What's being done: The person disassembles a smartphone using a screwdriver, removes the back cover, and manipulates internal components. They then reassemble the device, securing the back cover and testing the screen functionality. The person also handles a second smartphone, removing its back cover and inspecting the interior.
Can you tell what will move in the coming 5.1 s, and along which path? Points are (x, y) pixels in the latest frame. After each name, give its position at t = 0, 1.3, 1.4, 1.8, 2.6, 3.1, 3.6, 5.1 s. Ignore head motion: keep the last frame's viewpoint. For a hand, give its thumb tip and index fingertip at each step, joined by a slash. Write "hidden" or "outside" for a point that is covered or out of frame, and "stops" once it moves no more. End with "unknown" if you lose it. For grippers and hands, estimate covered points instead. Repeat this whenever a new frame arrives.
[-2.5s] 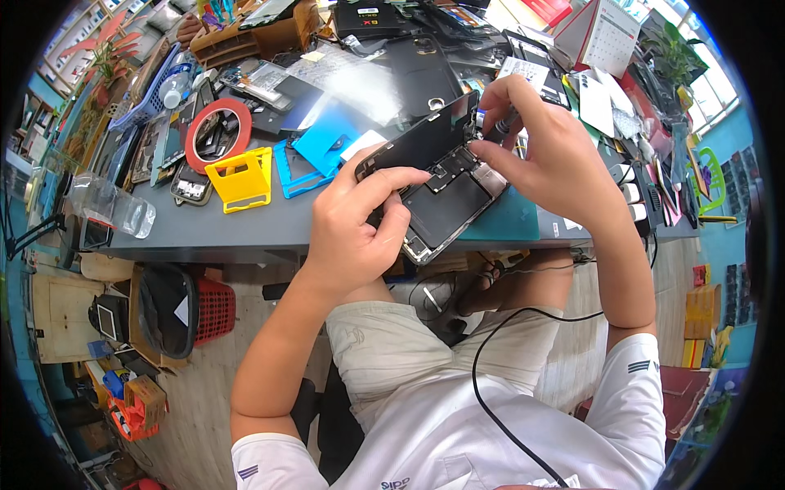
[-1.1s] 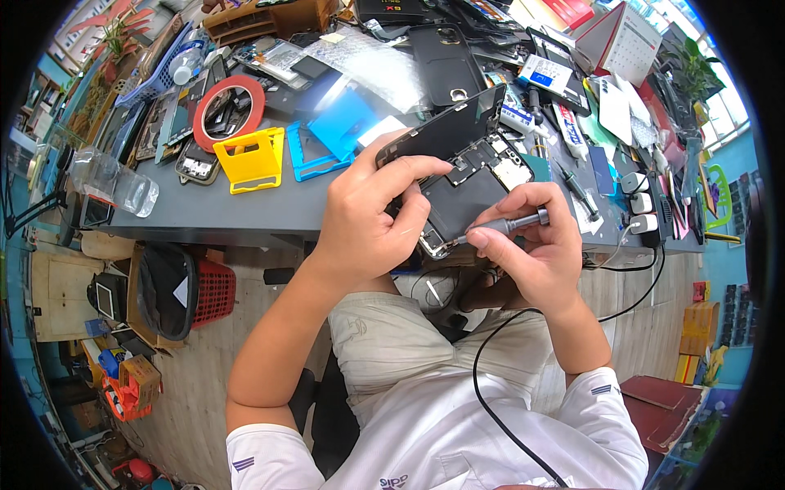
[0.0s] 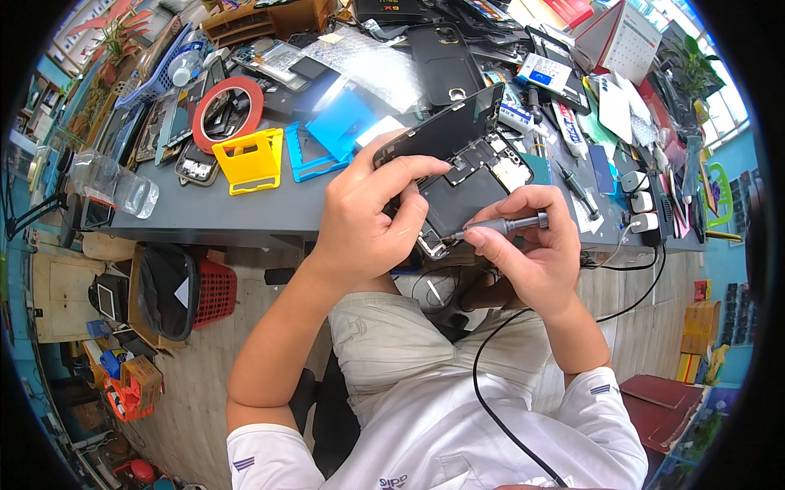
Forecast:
gray precision screwdriver: (504, 225) (520, 191) stops
left hand: (409, 191)/(437, 166) (440, 204)/(444, 189) (439, 203)/(443, 189) (439, 203)/(443, 189) (438, 203)/(447, 185) stops
right hand: (469, 236)/(503, 204) (492, 193)/(522, 171) stops

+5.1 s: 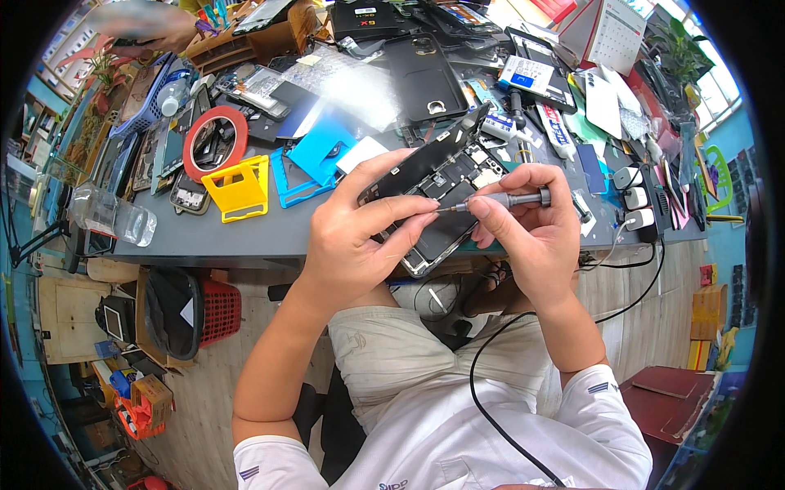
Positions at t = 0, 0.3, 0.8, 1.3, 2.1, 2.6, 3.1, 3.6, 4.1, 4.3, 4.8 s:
gray precision screwdriver: (503, 201) (503, 200) (524, 138) (512, 133) (491, 124) hidden hidden hidden hidden hidden hidden
left hand: (422, 221)/(429, 201) (422, 222)/(430, 201) (403, 215)/(424, 176) (391, 206)/(420, 171) (385, 206)/(413, 162) (385, 209)/(413, 165) (380, 201)/(413, 164) (383, 209)/(414, 166) (377, 209)/(409, 168) (372, 210)/(401, 169) (365, 215)/(393, 174)
right hand: (475, 208)/(504, 180) (475, 206)/(504, 180) (495, 138)/(520, 128) (478, 139)/(506, 126) (463, 130)/(484, 110) (454, 114)/(469, 100) (455, 117)/(471, 105) (458, 118)/(469, 105) (449, 118)/(468, 107) (448, 119)/(463, 102) (446, 131)/(457, 106)

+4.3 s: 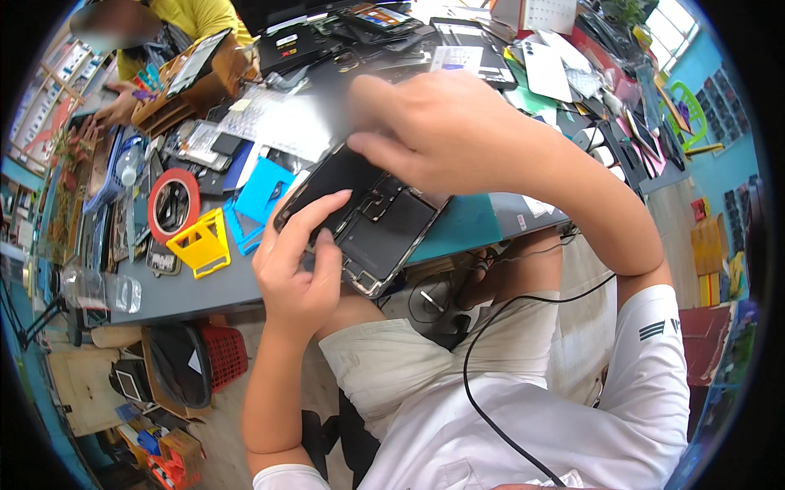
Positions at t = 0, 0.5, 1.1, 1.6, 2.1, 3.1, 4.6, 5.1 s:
gray precision screwdriver: hidden hidden (423, 130) (440, 236) (431, 244) (428, 245) (428, 243) (434, 234)
right hand: (369, 137)/(381, 115) (370, 149)/(376, 121) (404, 146)/(420, 119) (421, 234)/(437, 214) (411, 248)/(428, 227) (406, 251)/(423, 226) (405, 247)/(424, 223) (417, 230)/(438, 210)

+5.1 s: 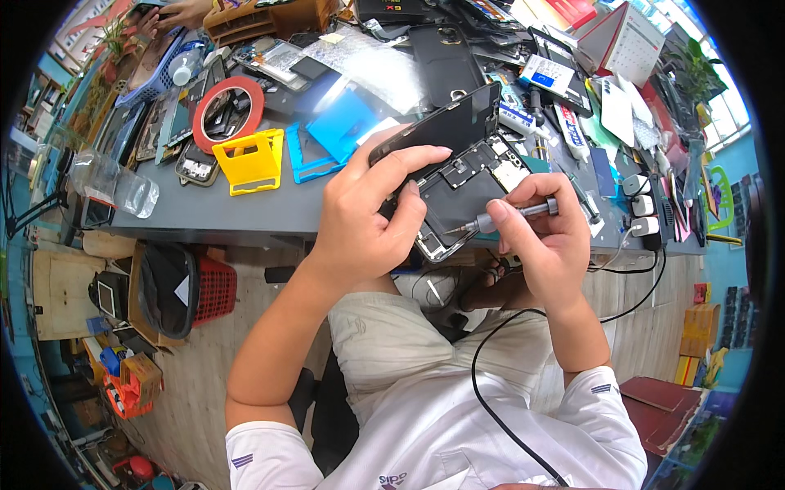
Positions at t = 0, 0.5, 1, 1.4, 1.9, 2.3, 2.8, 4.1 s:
gray precision screwdriver: (505, 218) (513, 185) (512, 188) (512, 190) (510, 192) (511, 192) (510, 193) (515, 187)
left hand: (408, 188)/(439, 152) (443, 209)/(444, 182) (439, 205)/(441, 189) (443, 209)/(441, 191) (443, 210)/(441, 191) (443, 209)/(441, 191) (444, 210)/(443, 191) (449, 216)/(447, 173)
right hand: (493, 208)/(513, 198) (508, 173)/(524, 168) (506, 175)/(522, 169) (506, 178)/(523, 171) (504, 179)/(520, 174) (505, 179)/(521, 173) (504, 179)/(519, 174) (508, 175)/(526, 169)

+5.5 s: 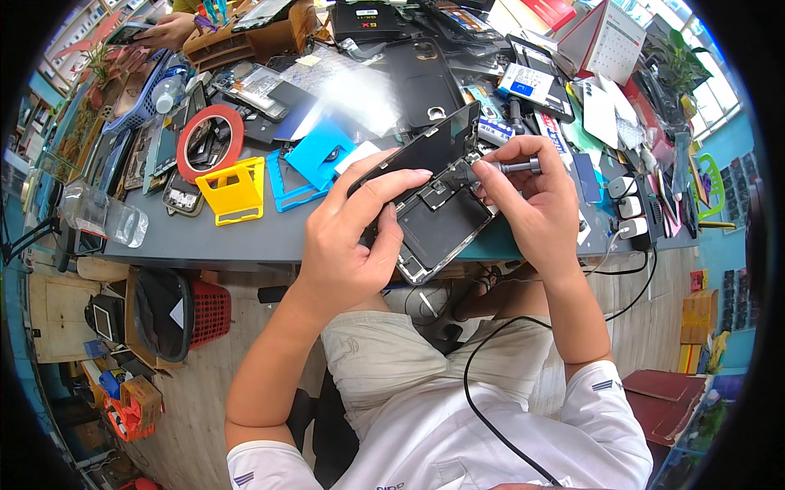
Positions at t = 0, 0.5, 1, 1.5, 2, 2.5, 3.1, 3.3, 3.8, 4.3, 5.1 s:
gray precision screwdriver: (502, 169) (502, 169) (490, 151) hidden hidden hidden hidden hidden hidden hidden hidden
left hand: (383, 214)/(421, 177) (384, 208)/(417, 174) (385, 209)/(413, 160) (390, 212)/(400, 139) (390, 210)/(387, 129) (390, 209)/(390, 133) stops
right hand: (481, 169)/(498, 158) (482, 169)/(499, 158) (459, 162)/(481, 138) (445, 147)/(458, 128) (447, 137)/(454, 123) (479, 133)/(480, 127) (483, 128)/(482, 132) (484, 127)/(483, 131) (481, 128)/(481, 132) (482, 129)/(482, 131) (455, 133)/(462, 128)

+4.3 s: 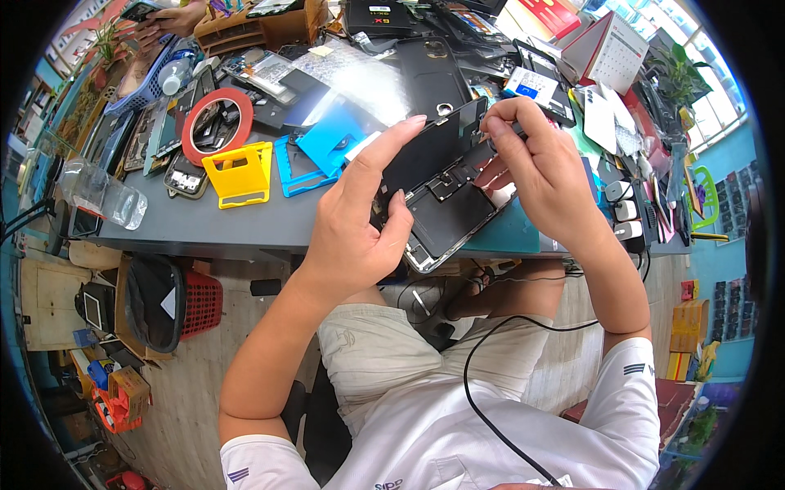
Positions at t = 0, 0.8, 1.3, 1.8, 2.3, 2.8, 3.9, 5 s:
opened black smartphone with hinged screen: (442, 191) (439, 192) (439, 192) (440, 192) (440, 192) (439, 192) (439, 192) (461, 206)
left hand: (398, 200)/(407, 126) (396, 198)/(405, 125) (396, 198)/(406, 124) (396, 198)/(405, 124) (397, 200)/(409, 125) (397, 200)/(408, 125) (397, 199)/(408, 125) (427, 206)/(438, 158)
right hand: (492, 125)/(491, 128) (467, 127)/(473, 123) (463, 136)/(454, 104) (456, 136)/(458, 108) (453, 139)/(456, 110) (457, 135)/(453, 102) (454, 139)/(459, 107) (473, 259)/(468, 245)

